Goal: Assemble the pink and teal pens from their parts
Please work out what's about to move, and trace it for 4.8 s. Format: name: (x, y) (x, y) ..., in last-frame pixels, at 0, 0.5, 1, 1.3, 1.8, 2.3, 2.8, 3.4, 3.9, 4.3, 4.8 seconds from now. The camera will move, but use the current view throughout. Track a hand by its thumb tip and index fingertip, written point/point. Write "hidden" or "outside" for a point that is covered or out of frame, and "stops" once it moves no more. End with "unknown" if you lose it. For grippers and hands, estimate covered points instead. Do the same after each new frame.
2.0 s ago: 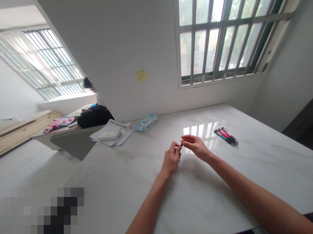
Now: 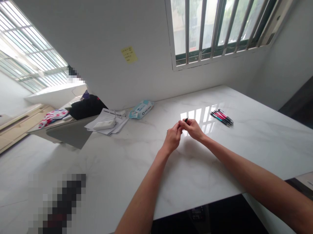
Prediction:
teal pen barrel: (181, 125) (179, 128) (178, 129) (180, 130) (179, 130) (179, 130) (179, 129) (171, 129) (167, 129) (167, 128) (171, 129)
black pen grip: (185, 121) (182, 119) (180, 118) (181, 118) (180, 119) (180, 118) (179, 117) (185, 113) (182, 129) stops
left hand: (182, 127)/(185, 129) (183, 123)/(183, 130) (182, 122)/(181, 129) (182, 123)/(182, 130) (181, 123)/(183, 128) (180, 123)/(182, 130) (179, 123)/(183, 129) (171, 121)/(176, 127) (167, 120)/(171, 125) (166, 119)/(171, 125) (171, 120)/(176, 125)
right hand: (180, 122)/(183, 129) (180, 121)/(179, 123) (181, 123)/(180, 117) (182, 122)/(180, 117) (181, 121)/(178, 115) (180, 122)/(178, 116) (180, 120)/(178, 113) (186, 117)/(185, 111) (183, 134)/(178, 123) (185, 133)/(177, 123) (180, 124)/(177, 121)

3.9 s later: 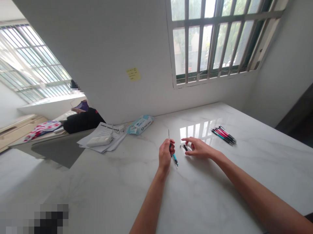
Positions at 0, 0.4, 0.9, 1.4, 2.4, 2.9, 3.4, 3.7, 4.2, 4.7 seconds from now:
teal pen barrel: (170, 148) (170, 147) (175, 148) (178, 150) (167, 145) (174, 151) (178, 145) (180, 146) (179, 149) (175, 135)
thin ink refill: (169, 134) (169, 134) (175, 135) (185, 136) (185, 142) (189, 150) (192, 154) stops
left hand: (170, 138)/(174, 144) (170, 138)/(174, 144) (175, 139)/(180, 144) (182, 144)/(184, 150) (174, 141)/(172, 142) (177, 148)/(176, 147) (179, 145)/(178, 145) (182, 145)/(180, 146) (182, 149)/(183, 148) (177, 134)/(179, 133)
right hand: (187, 153)/(181, 140) (189, 152)/(180, 140) (183, 142)/(181, 139) (186, 136)/(185, 137) (187, 145)/(187, 142) (190, 146)/(187, 146) (187, 146)/(185, 146) (185, 146)/(184, 146) (185, 146)/(184, 146) (180, 146)/(182, 145)

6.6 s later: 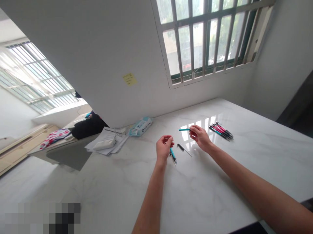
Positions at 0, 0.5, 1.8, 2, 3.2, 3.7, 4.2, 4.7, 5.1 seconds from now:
teal pen barrel: (186, 130) (185, 134) (187, 130) (187, 138) (186, 151) stops
silver pen barrel: hidden hidden hidden hidden hidden hidden (224, 127) (225, 122) (192, 135)
left hand: (174, 137)/(172, 137) (154, 133)/(154, 129) (171, 138)/(171, 140) (178, 142)/(179, 143) (179, 149)/(181, 146) (174, 143)/(177, 140) (173, 143)/(175, 139) (173, 143)/(176, 140) (193, 146)/(190, 134)
right hand: (190, 128)/(191, 129) (187, 132)/(189, 134) (187, 134)/(190, 136) (189, 142)/(191, 143) (185, 146)/(184, 148) (189, 137)/(188, 138) (225, 128)/(230, 127) (230, 123)/(232, 120) (189, 135)/(190, 132)

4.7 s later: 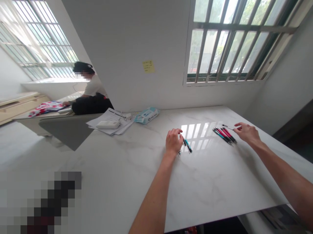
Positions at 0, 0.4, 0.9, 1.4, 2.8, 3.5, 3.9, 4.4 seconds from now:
silver pen barrel: (229, 127) (200, 131) (195, 138) (193, 136) (181, 133) (186, 134) (195, 136) (193, 136)
black pen grip: hidden hidden hidden hidden (184, 128) (190, 128) (200, 133) (195, 130)
left hand: (180, 135)/(183, 133) (200, 141)/(200, 129) (198, 138)/(198, 133) (196, 137)/(196, 136) (183, 131)/(183, 129) (189, 133)/(189, 135) (193, 143)/(194, 144) (194, 142)/(191, 142)
right hand: (234, 129)/(235, 127) (198, 130)/(198, 129) (198, 133)/(202, 140) (198, 133)/(196, 134) (192, 136)/(187, 135) (194, 135)/(203, 136) (193, 133)/(204, 137) (195, 133)/(193, 129)

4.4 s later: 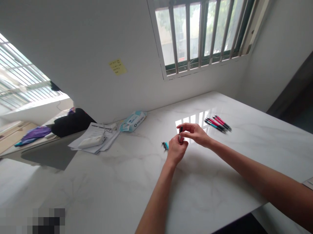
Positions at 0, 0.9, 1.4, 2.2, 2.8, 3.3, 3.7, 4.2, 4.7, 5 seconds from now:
silver pen barrel: (180, 137) (178, 137) (180, 138) (182, 139) (167, 136) (166, 136) (169, 136) (178, 138) (170, 136) (167, 135)
black pen grip: (181, 130) (179, 130) (181, 130) (184, 123) (188, 140) (186, 136) stops
thin ink refill: hidden hidden hidden (183, 130) (164, 126) (163, 126) (166, 126) (181, 128) (183, 124) (183, 140)
left hand: (184, 143)/(180, 144) (185, 143)/(178, 144) (186, 144)/(180, 145) (187, 145)/(181, 145) (174, 138)/(168, 141) (173, 138)/(167, 141) (175, 139)/(169, 141) (182, 142)/(184, 141) (178, 133)/(177, 133) (175, 130)/(174, 132)
right hand: (181, 135)/(178, 129) (181, 133)/(178, 125) (180, 135)/(178, 128) (184, 127)/(182, 120) (186, 136)/(185, 135) (189, 141)/(182, 133) (187, 141)/(180, 130) (181, 135)/(178, 135) (183, 129)/(183, 128) (179, 139)/(178, 139)

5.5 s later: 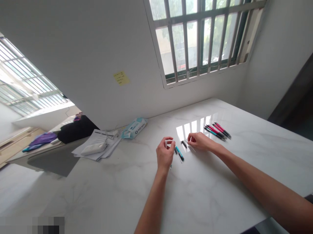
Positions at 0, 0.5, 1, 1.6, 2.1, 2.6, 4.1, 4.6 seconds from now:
silver pen barrel: (167, 145) (173, 147) (178, 144) (178, 143) (176, 143) (178, 136) (192, 143) (191, 147)
left hand: (175, 141)/(173, 140) (178, 146)/(179, 144) (180, 145)/(181, 144) (182, 141)/(182, 140) (172, 137)/(174, 134) (173, 137)/(171, 138) (186, 148)/(186, 149) (185, 149)/(187, 149)
right hand: (190, 143)/(190, 143) (190, 143)/(186, 142) (188, 144)/(185, 140) (188, 141)/(185, 140) (177, 147)/(180, 145) (182, 136)/(182, 135) (192, 140)/(189, 140) (192, 145)/(189, 145)

